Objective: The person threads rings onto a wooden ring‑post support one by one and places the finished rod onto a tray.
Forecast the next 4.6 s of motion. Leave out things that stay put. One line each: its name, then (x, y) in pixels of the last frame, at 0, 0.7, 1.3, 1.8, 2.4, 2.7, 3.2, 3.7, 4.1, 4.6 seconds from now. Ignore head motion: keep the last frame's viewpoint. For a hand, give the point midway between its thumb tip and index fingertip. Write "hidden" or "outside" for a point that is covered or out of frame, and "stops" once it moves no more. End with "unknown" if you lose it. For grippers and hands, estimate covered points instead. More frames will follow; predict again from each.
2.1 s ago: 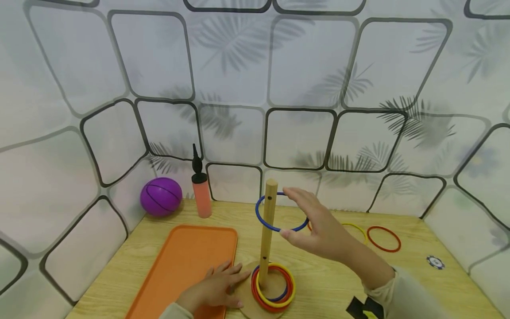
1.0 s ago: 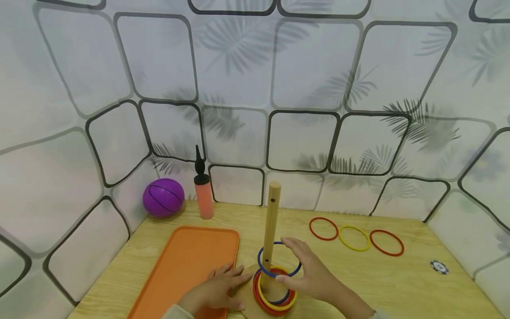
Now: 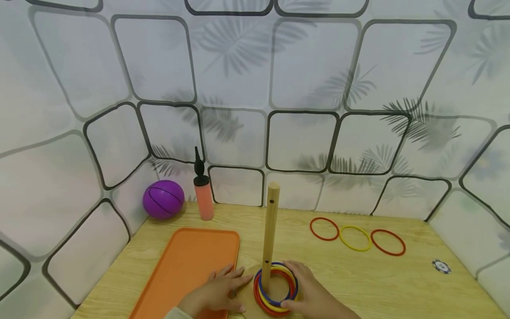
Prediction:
red plastic ring: (324, 229) (324, 229) (324, 229) (324, 229) (322, 227) (321, 228) (322, 229) (331, 228) (336, 225) (325, 217)
right hand: (282, 279) (312, 260) (322, 235) (319, 226) (320, 226) (319, 226) (321, 227) (328, 228) (332, 224) (324, 215)

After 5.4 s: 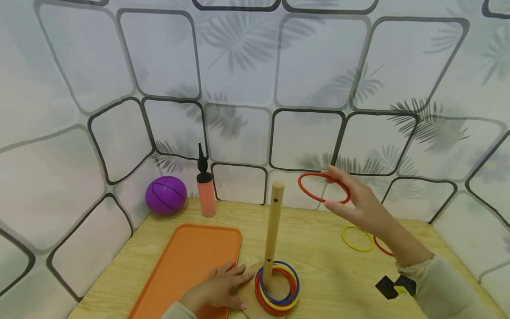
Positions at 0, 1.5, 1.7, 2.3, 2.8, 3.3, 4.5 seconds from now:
red plastic ring: (324, 188) (291, 214) (288, 231) (282, 267) (281, 279) stops
right hand: (325, 185) (292, 211) (290, 226) (282, 260) (281, 274) (305, 273) (347, 233)

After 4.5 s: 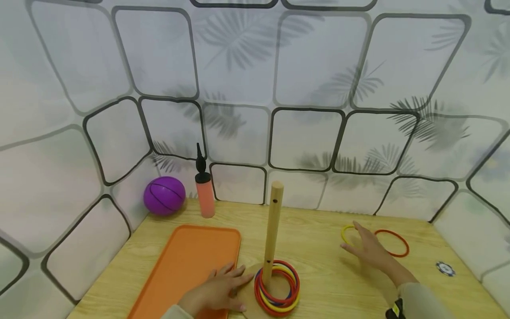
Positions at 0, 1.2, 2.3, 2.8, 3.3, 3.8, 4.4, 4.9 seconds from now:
yellow plastic ring: (357, 238) (357, 239) (362, 249) (362, 248) (356, 236) (351, 214) (329, 195) (297, 191)
right hand: (347, 233) (351, 236) (356, 246) (350, 245) (347, 234) (342, 215) (322, 196) (293, 192)

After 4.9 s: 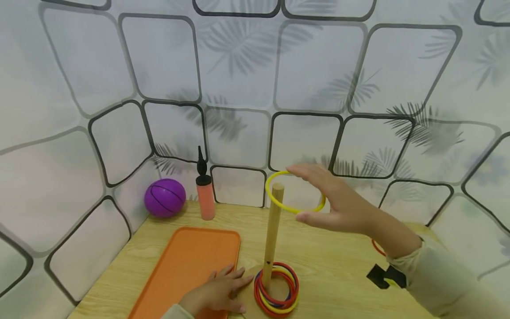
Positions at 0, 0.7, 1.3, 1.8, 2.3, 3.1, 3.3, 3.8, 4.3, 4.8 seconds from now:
yellow plastic ring: (296, 192) (290, 233) (281, 269) (279, 283) stops
right hand: (292, 193) (283, 231) (276, 264) (280, 278) (315, 277) (372, 251) (378, 243) (385, 238) (384, 240) (382, 241)

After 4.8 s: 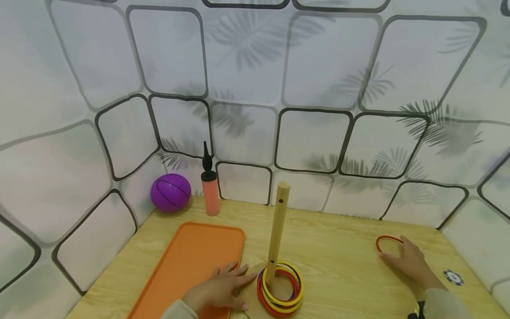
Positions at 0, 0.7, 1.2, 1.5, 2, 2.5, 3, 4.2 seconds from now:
red plastic ring: (394, 249) (384, 232) (371, 210) (358, 190) (322, 175) (298, 194) (294, 220) (285, 280)
right hand: (390, 243) (378, 224) (366, 204) (354, 184) (319, 169) (295, 187) (291, 211) (284, 272)

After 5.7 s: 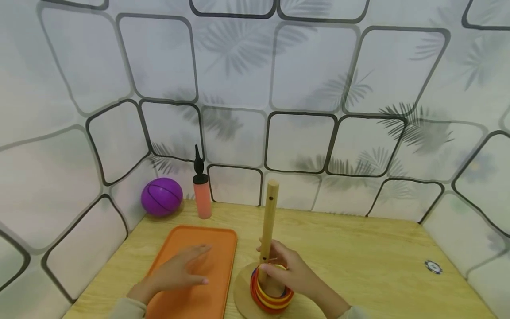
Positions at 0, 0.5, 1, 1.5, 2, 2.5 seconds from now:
red plastic ring: (273, 283) (274, 282) (283, 283) (305, 283) (319, 280) (318, 279)
wooden ring post with round base: (265, 253) (266, 252) (275, 251) (300, 248) (314, 244) (314, 243)
orange plastic tray: (189, 275) (189, 273) (190, 273) (209, 274) (248, 279) (282, 280)
left hand: (210, 263) (167, 274) (163, 281) (183, 282) (224, 290) (254, 291)
right hand: (261, 251) (261, 251) (270, 250) (295, 246) (309, 243) (309, 243)

